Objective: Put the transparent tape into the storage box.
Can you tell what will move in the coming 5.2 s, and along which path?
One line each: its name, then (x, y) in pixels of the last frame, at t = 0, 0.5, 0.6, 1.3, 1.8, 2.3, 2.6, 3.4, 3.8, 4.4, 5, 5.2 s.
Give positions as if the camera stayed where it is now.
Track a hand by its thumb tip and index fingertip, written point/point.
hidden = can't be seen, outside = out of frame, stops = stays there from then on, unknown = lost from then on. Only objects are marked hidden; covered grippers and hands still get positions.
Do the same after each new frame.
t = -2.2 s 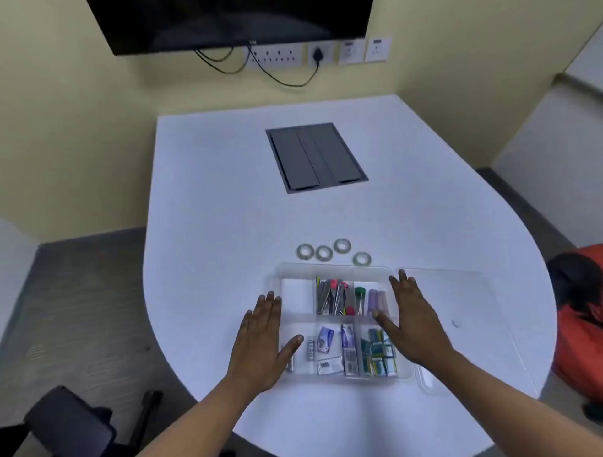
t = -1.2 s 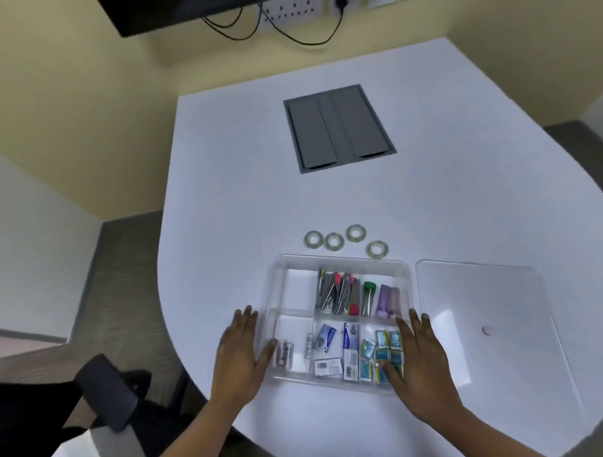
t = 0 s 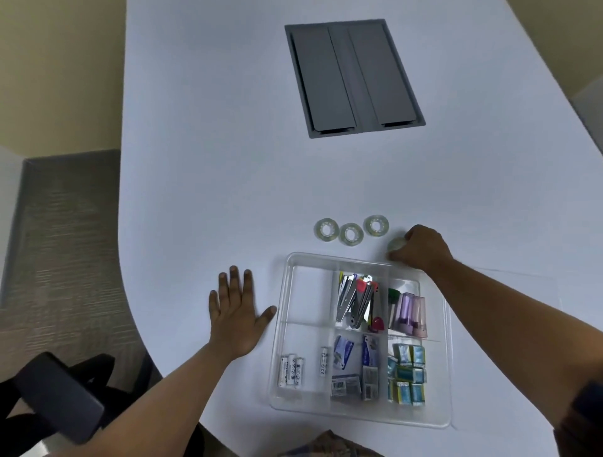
transparent tape roll: (398, 246) (358, 244) (338, 258) (313, 298) (318, 301) stops
transparent tape roll: (376, 225) (376, 225) (376, 225) (376, 225) (376, 225) (375, 225) (377, 227) (308, 296) (302, 301) stops
left hand: (271, 305)/(241, 271) (272, 305)/(243, 271) (273, 305)/(244, 271) (272, 305)/(245, 271) (272, 306)/(243, 271) (271, 305)/(243, 271) (271, 304)/(243, 271) (271, 304)/(245, 272) (271, 305)/(244, 271) (279, 265)/(271, 249) (333, 243)/(326, 216) (330, 235)/(324, 213)
right hand: (388, 258)/(407, 245) (350, 254)/(360, 241) (332, 274)/(337, 264) (331, 308)/(326, 306) (321, 267)/(321, 254) (378, 241)/(371, 210) (382, 238)/(372, 215) (307, 314)/(305, 275) (303, 307)/(302, 279) (356, 293)/(370, 256) (363, 291)/(370, 257) (363, 290)/(370, 256)

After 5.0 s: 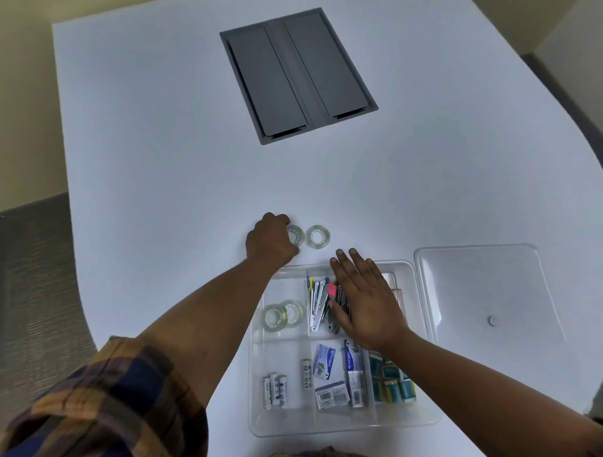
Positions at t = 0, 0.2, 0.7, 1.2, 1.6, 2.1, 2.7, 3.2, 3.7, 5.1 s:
transparent tape roll: (294, 236) (290, 229) (279, 278) (278, 298) (279, 296) (279, 296) (279, 296) (279, 296) (279, 296) hidden
transparent tape roll: (318, 236) (318, 236) (318, 236) (318, 236) (318, 236) (320, 237) (285, 253) (285, 289) (274, 293) (274, 293)
left hand: (299, 250)/(288, 223) (293, 242)/(285, 221) (285, 295)/(284, 286) (275, 310)/(276, 297) (298, 261)/(296, 244) (322, 252)/(324, 222) (291, 270)/(288, 259) (288, 307)/(287, 295) (260, 299)/(250, 281) (246, 339)/(212, 305)
right hand: (333, 295)/(336, 258) (333, 294)/(335, 258) (332, 295)/(334, 258) (332, 295)/(336, 257) (332, 295)/(335, 257) (333, 295)/(335, 257) (332, 295)/(334, 257) (332, 295)/(334, 258) (328, 295)/(334, 258) (286, 308)/(293, 308)

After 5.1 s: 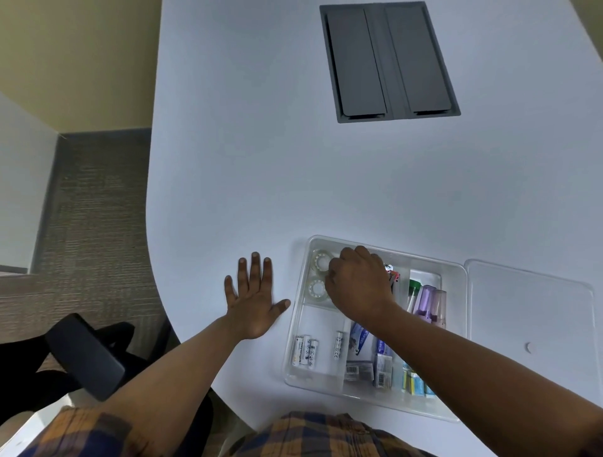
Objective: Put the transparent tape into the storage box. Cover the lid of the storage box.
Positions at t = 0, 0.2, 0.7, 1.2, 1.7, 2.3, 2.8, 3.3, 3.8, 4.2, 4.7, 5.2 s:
transparent tape roll: (318, 288) (318, 288) (337, 285) (335, 282) (335, 294) (352, 306) stops
clear plastic lid: (530, 344) (530, 344) (530, 344) (530, 344) (530, 344) (530, 344) (530, 351) (575, 303) (521, 229) (504, 212) (403, 282) (383, 317)
left hand: (287, 299)/(264, 259) (287, 299)/(264, 259) (288, 299)/(265, 259) (288, 299)/(265, 259) (287, 298)/(263, 259) (311, 271)/(295, 244) (420, 321)/(419, 283) (440, 303)/(438, 258) (420, 242)/(387, 181) (375, 201)/(368, 169) (328, 250)/(330, 243) (314, 297)/(308, 285)
right hand: (334, 280)/(341, 281) (317, 282)/(336, 282) (345, 274)/(352, 273) (348, 281)/(345, 278) (338, 281)/(338, 267) (501, 361)/(504, 354) (460, 399)/(474, 400) (569, 379)/(585, 384) outside outside (542, 282)/(597, 236) (482, 316)/(492, 290)

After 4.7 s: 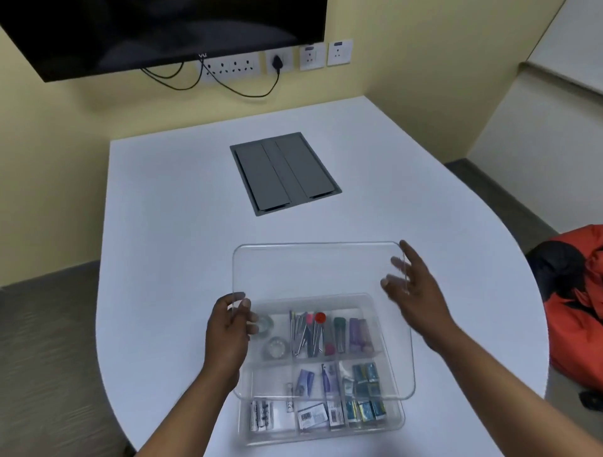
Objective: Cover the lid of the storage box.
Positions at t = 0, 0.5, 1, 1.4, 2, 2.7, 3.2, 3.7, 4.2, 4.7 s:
clear plastic lid: (321, 318) (325, 359) (317, 360) (319, 339) (318, 331) stops
clear compartment storage box: (318, 367) (318, 367) (318, 367) (319, 343) (318, 336) stops
left hand: (245, 302)/(247, 297) (251, 351)/(245, 341) (247, 359)/(243, 360) (255, 328)/(250, 337) (246, 363)/(252, 287) (253, 390)/(260, 308) (254, 393)/(258, 309) (280, 324)/(261, 272) (284, 322)/(263, 275) (279, 291)/(253, 258)
right hand: (385, 280)/(400, 243) (383, 324)/(386, 304) (380, 329)/(374, 327) (376, 309)/(373, 316) (388, 352)/(369, 276) (375, 390)/(362, 303) (373, 392)/(360, 306) (355, 318)/(368, 270) (351, 310)/(366, 269) (348, 288)/(362, 251)

